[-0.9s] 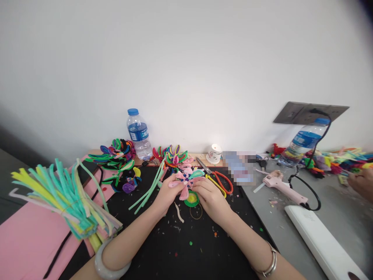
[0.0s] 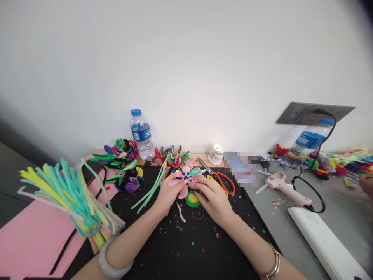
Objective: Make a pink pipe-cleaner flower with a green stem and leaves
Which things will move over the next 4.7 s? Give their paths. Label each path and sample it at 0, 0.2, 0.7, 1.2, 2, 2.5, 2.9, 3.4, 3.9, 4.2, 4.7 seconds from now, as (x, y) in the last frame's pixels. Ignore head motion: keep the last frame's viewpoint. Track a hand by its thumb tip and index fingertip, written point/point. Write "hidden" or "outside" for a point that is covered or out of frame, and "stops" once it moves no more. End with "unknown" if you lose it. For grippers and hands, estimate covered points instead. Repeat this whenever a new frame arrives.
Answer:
right hand: (198, 192)/(192, 185) (200, 190)/(195, 182) (199, 191)/(194, 185) (201, 191)/(204, 189) (199, 191)/(201, 198) (200, 191)/(201, 198) (199, 192)/(200, 200) (201, 191)/(205, 199) (203, 189)/(208, 197) stops

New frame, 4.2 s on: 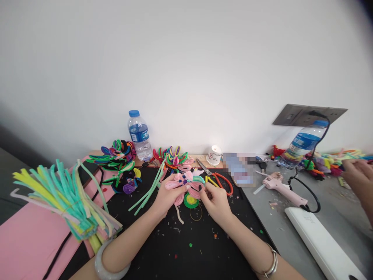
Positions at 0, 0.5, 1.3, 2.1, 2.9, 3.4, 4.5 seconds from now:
pink pipe-cleaner flower: (185, 182) (185, 182) (184, 183) (183, 182) (182, 182) (183, 184) (187, 191)
left hand: (189, 185)/(186, 178) (190, 185)/(187, 178) (189, 184)/(186, 180) (188, 183)/(185, 180) (187, 181)/(184, 179) (189, 185)/(184, 182) (192, 189)/(191, 190)
right hand: (201, 189)/(207, 199) (202, 189)/(206, 199) (200, 190)/(208, 199) (197, 193)/(204, 199) (193, 196)/(200, 198) (202, 186)/(206, 198) (204, 184)/(209, 195)

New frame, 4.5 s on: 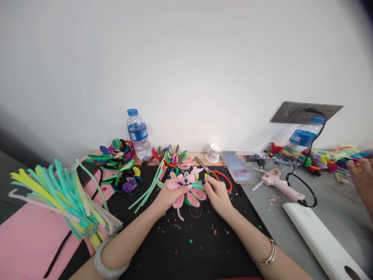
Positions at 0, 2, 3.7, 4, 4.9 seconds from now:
pink pipe-cleaner flower: (187, 189) (192, 205) (197, 217) (197, 212) (194, 206)
left hand: (192, 186)/(191, 187) (196, 196)/(188, 200) (200, 209)/(187, 215) (200, 204)/(187, 211) (196, 198)/(188, 204)
right hand: (204, 182)/(208, 192) (202, 185)/(201, 194) (197, 189)/(198, 195) (200, 183)/(197, 188) (203, 182)/(204, 194)

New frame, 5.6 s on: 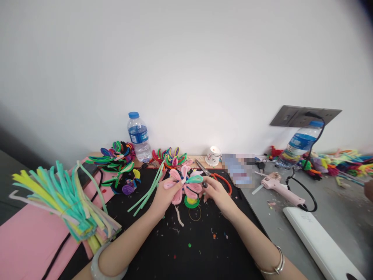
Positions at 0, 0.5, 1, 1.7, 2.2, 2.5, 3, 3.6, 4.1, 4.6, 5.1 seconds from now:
pink pipe-cleaner flower: (184, 184) (195, 189) (190, 184) (189, 185) (188, 186) (191, 197) stops
left hand: (185, 180)/(184, 186) (192, 190)/(191, 176) (185, 182)/(188, 174) unknown
right hand: (201, 184)/(197, 184) (205, 181)/(205, 178) (208, 178)/(206, 172) (205, 183)/(202, 175) (200, 190)/(202, 192) (210, 183)/(206, 179) (214, 176)/(210, 178) (217, 175)/(212, 179) (216, 175)/(212, 177) stops

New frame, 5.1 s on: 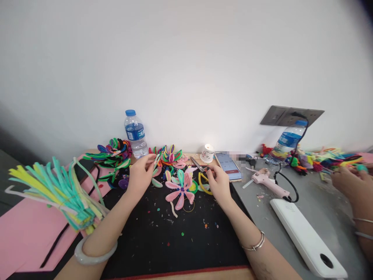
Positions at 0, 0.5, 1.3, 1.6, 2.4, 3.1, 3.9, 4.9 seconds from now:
green pipe-cleaner stem: (156, 161) (166, 195) (185, 213) (181, 215) (183, 221) (182, 218) stops
pink hot glue gun: (269, 183) (269, 183) (269, 183) (267, 177) (262, 162) (207, 204) stops
left hand: (155, 162)/(157, 155) (163, 168)/(161, 160) (197, 191)/(195, 196) (190, 190)/(186, 198) (187, 193)/(179, 202) (178, 187)/(172, 195) stops
right hand: (210, 170)/(206, 171) (197, 177)/(192, 175) (232, 177)/(232, 173) unknown

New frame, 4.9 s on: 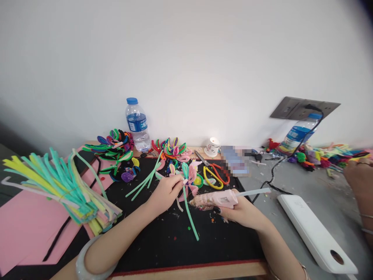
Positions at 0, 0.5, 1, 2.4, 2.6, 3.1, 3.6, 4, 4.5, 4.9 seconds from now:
pink hot glue gun: (216, 200) (214, 203) (214, 204) (259, 178) (263, 172) (270, 171) (276, 177) stops
pale green pipe-cleaner leaf: (212, 181) (212, 181) (212, 181) (212, 181) (212, 181) (212, 181) (212, 181) (216, 174) (211, 179) (211, 179)
right hand: (217, 209)/(215, 213) (216, 213)/(213, 216) (217, 214)/(212, 215) (259, 185)/(256, 180) (265, 182)/(267, 179) (275, 176)/(273, 174) (216, 178)/(211, 177) (223, 169)/(215, 169) (215, 179)/(212, 179) (208, 182)/(209, 179)

